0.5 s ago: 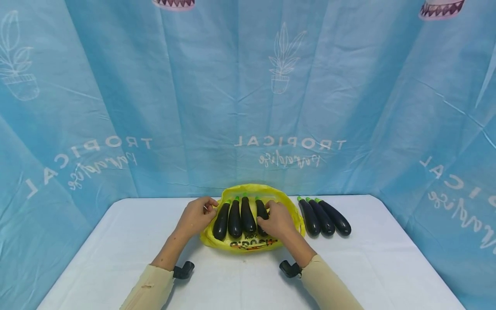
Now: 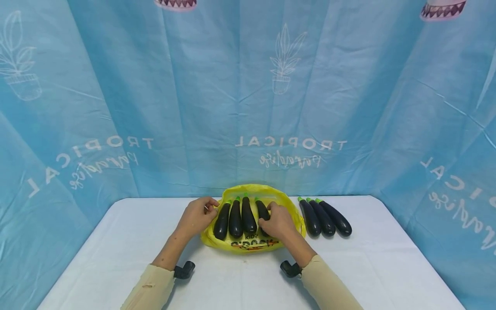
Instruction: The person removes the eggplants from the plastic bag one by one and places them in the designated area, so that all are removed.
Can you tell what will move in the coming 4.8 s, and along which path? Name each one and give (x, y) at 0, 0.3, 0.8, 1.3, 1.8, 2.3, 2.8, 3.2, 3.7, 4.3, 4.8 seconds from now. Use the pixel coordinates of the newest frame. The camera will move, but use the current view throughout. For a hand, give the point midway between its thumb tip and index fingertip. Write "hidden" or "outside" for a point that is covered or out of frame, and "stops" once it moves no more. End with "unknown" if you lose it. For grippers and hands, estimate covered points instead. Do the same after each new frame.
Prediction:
dark purple eggplant: (263, 216) (264, 216) (266, 214) (268, 214) (282, 213) (297, 214) (314, 211) (326, 209) (337, 206) (346, 206) (349, 210)
right hand: (258, 214) (258, 215) (261, 215) (266, 217) (280, 218) (296, 219) (315, 216) (327, 212) (338, 208) (347, 207) (351, 210)

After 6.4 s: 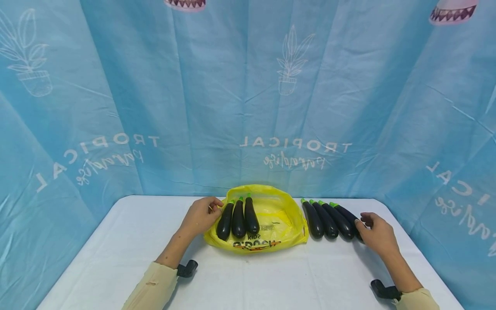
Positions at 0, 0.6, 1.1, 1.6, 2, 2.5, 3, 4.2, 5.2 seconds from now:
right hand: (354, 218) (336, 212) (315, 218) (301, 220) (289, 218) (277, 214) (268, 209) (247, 213) (248, 220)

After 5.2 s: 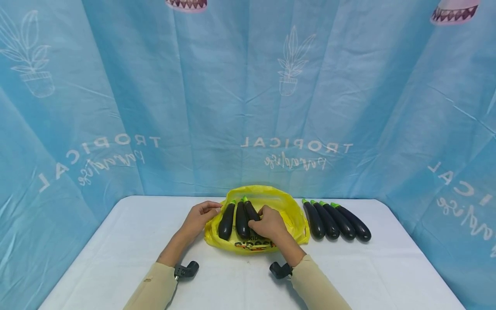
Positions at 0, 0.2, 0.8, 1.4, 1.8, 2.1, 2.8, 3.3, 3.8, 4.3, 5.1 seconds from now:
dark purple eggplant: (253, 217) (253, 216) (253, 213) (258, 214) (265, 215) (273, 216) (298, 214) (315, 210) (328, 206) (342, 204) (356, 207)
right hand: (249, 220) (249, 220) (250, 218) (256, 219) (264, 221) (272, 220) (298, 220) (315, 214) (329, 210) (343, 208) (357, 211)

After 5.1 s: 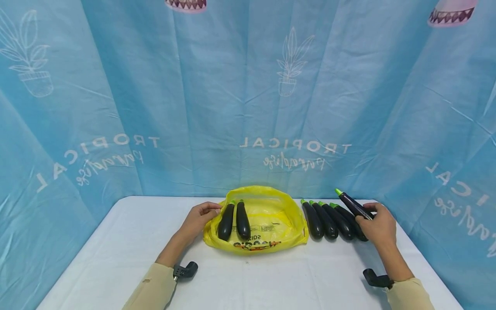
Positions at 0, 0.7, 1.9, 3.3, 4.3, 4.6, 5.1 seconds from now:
dark purple eggplant: (355, 207) (362, 212) (361, 217) (365, 221) stops
right hand: (356, 211) (363, 215) (364, 217) (329, 206) (283, 212) (272, 214) (257, 216)

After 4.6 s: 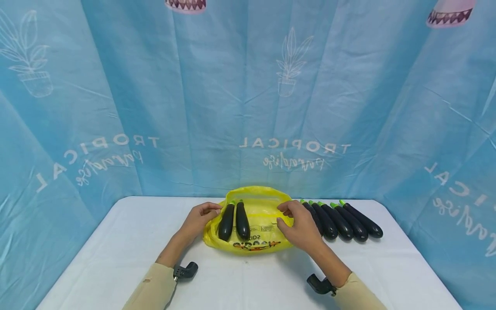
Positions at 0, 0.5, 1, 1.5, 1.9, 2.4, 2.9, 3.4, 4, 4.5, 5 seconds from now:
right hand: (272, 214) (256, 216) (249, 216) (242, 215) (240, 215) (238, 216) (237, 218) (235, 218) (236, 219) stops

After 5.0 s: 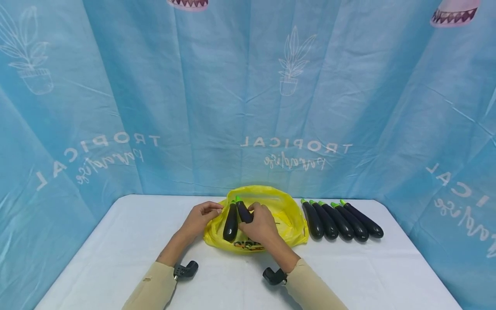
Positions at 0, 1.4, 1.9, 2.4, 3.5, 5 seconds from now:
dark purple eggplant: (246, 216) (266, 219) (286, 219) (307, 218) (344, 207) (371, 208)
right hand: (240, 217) (263, 223) (282, 223) (304, 221) (341, 210) (371, 211)

